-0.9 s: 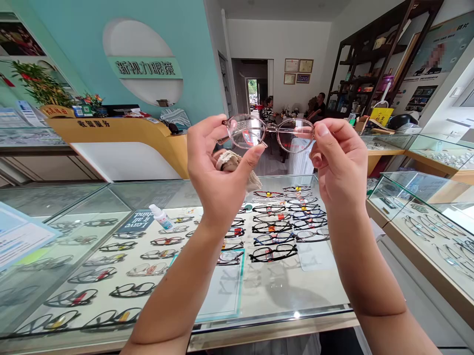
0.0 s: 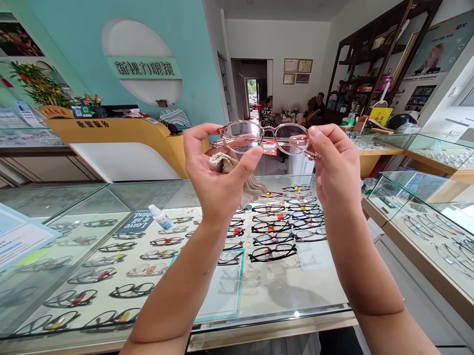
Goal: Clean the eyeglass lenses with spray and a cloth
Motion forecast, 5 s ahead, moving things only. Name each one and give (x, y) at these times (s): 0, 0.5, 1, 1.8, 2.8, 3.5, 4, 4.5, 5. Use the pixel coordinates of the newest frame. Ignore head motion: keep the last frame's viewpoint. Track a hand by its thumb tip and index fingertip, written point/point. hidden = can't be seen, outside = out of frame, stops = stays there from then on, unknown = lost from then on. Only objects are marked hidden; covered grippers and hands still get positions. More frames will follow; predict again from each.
clear pink-framed eyeglasses: (267, 137) (267, 136) (266, 132) (292, 118) (307, 266) (307, 264) (316, 267) stops
dark thin-framed eyeglasses: (310, 235) (310, 235) (310, 235) (310, 235) (310, 235) (310, 235) (312, 235) (309, 187) (278, 191)
beige cleaning cloth: (231, 168) (243, 176) (245, 193) (257, 195) (217, 195) (222, 193) (223, 195) (234, 196) (245, 218)
left hand: (263, 146)/(220, 127) (256, 138)/(226, 129) (258, 129)/(266, 155) (262, 135)/(262, 159) (234, 145)/(226, 164) (237, 147)/(231, 166) (240, 152)/(234, 166) (257, 161)/(244, 175) (255, 194)/(255, 201)
right hand: (307, 130)/(303, 138) (319, 127)/(306, 139) (264, 163)/(267, 149) (283, 153)/(288, 154) (327, 254)/(323, 253) (328, 249)/(322, 247) (322, 234)/(314, 233) (314, 194)/(312, 190) (286, 195)/(275, 192)

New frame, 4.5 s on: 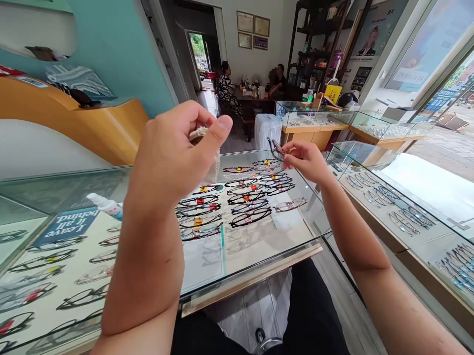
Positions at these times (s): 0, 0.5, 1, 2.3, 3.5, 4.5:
dark thin-framed eyeglasses: (277, 151) (249, 159) (231, 171) (247, 162) (262, 151) (263, 152)
beige cleaning cloth: (207, 158) (219, 188) (220, 194) (225, 189) hidden (197, 184)
small white spray bottle: (107, 206) (107, 206) (107, 206) (107, 206) hidden (196, 166)
left hand: (228, 121)/(215, 137) (227, 163)/(227, 171) (235, 173)/(230, 177) (232, 180)/(236, 175) unknown
right hand: (281, 158)/(279, 156) (257, 163)/(246, 161) (241, 178)/(235, 177) (250, 162)/(254, 167) (266, 151)/(266, 154) (264, 154)/(263, 156)

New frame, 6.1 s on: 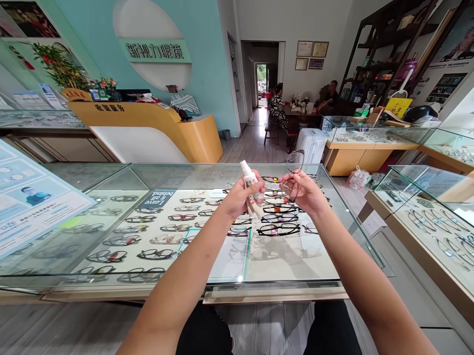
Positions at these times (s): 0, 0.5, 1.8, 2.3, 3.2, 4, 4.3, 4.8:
dark thin-framed eyeglasses: (292, 174) (273, 183) (285, 176) (284, 177) (286, 176) (285, 176) (282, 179) (281, 179)
beige cleaning cloth: (254, 207) (250, 198) (205, 193) hidden hidden (266, 198) (266, 200) (269, 203)
small white spray bottle: (251, 180) (249, 185) (194, 167) (201, 180) hidden (207, 182) stops
left hand: (265, 184)/(258, 178) (249, 168)/(255, 183) (204, 168)/(198, 166) (210, 181)/(205, 183) unknown
right hand: (293, 174)/(294, 176) (275, 185)/(279, 191) (286, 175)/(290, 181) (285, 175)/(289, 182) (288, 173)/(290, 180) (287, 175)/(288, 181) (284, 178)/(286, 184) (283, 178)/(285, 183)

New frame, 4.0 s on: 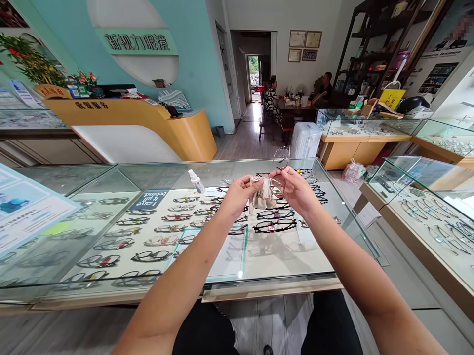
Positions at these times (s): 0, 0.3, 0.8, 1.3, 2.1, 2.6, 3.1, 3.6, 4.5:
beige cleaning cloth: (261, 194) (261, 197) (264, 200) (267, 198) (268, 198) (267, 201) (268, 200) (267, 194) (270, 199)
left hand: (267, 182)/(262, 182) (266, 180)/(265, 185) (266, 178)/(270, 184) (273, 185)/(275, 187) (282, 192)/(279, 193) (276, 185)/(275, 195) (282, 191)/(272, 201) (283, 198)/(275, 181) (281, 193)/(277, 192)
right hand: (282, 170)/(283, 177) (278, 173)/(281, 179) (277, 173)/(279, 179) stops

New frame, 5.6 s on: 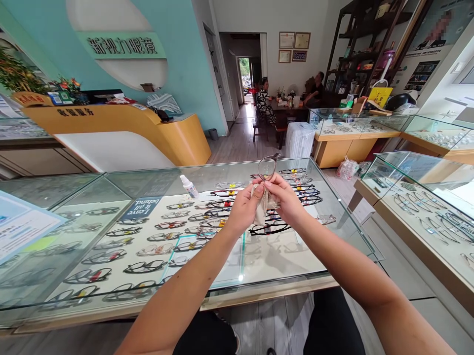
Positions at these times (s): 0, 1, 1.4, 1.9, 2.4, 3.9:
dark thin-framed eyeglasses: (267, 176) (271, 173) (267, 173) (266, 175) (270, 175) (256, 186)
beige cleaning cloth: (264, 203) (268, 194) (264, 193) (259, 195) (262, 194) (251, 193)
left hand: (267, 185)/(268, 191) (277, 199)/(271, 196) (275, 194)/(269, 184) (267, 185)/(264, 183) (259, 180)/(265, 188) (252, 181)/(254, 190)
right hand: (263, 182)/(269, 187) (271, 174)/(273, 181) (268, 177)/(268, 184) (263, 180)/(266, 185) (272, 174)/(273, 180) (258, 193)/(262, 198)

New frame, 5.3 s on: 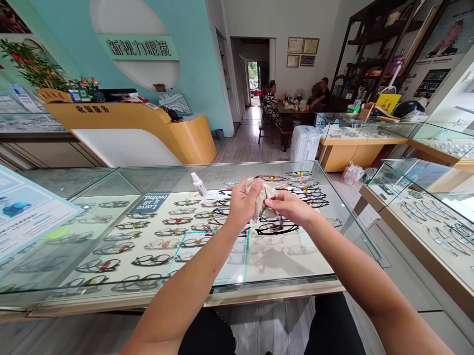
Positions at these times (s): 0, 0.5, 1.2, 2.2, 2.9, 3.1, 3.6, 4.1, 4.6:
dark thin-framed eyeglasses: (267, 202) (266, 190) (285, 180) (271, 152) (273, 111) (276, 111) (276, 115) (277, 106) (279, 107)
beige cleaning cloth: (261, 198) (258, 194) (232, 180) (233, 163) (230, 130) (233, 130) (230, 127) stops
left hand: (267, 180)/(261, 192) (271, 186)/(261, 188) (250, 171)/(238, 185) (268, 159)/(236, 134) (271, 122)/(233, 97) (272, 123)/(235, 102) (272, 129)/(234, 108) (269, 124)/(233, 98) (266, 119)/(235, 95)
right hand: (266, 201)/(265, 206) (268, 196)/(265, 202) (287, 173)/(286, 181) (286, 166)/(296, 141) (293, 131)/(309, 92) (293, 129)/(308, 94) (292, 131)/(308, 102) (297, 126)/(319, 100) (298, 123)/(321, 99)

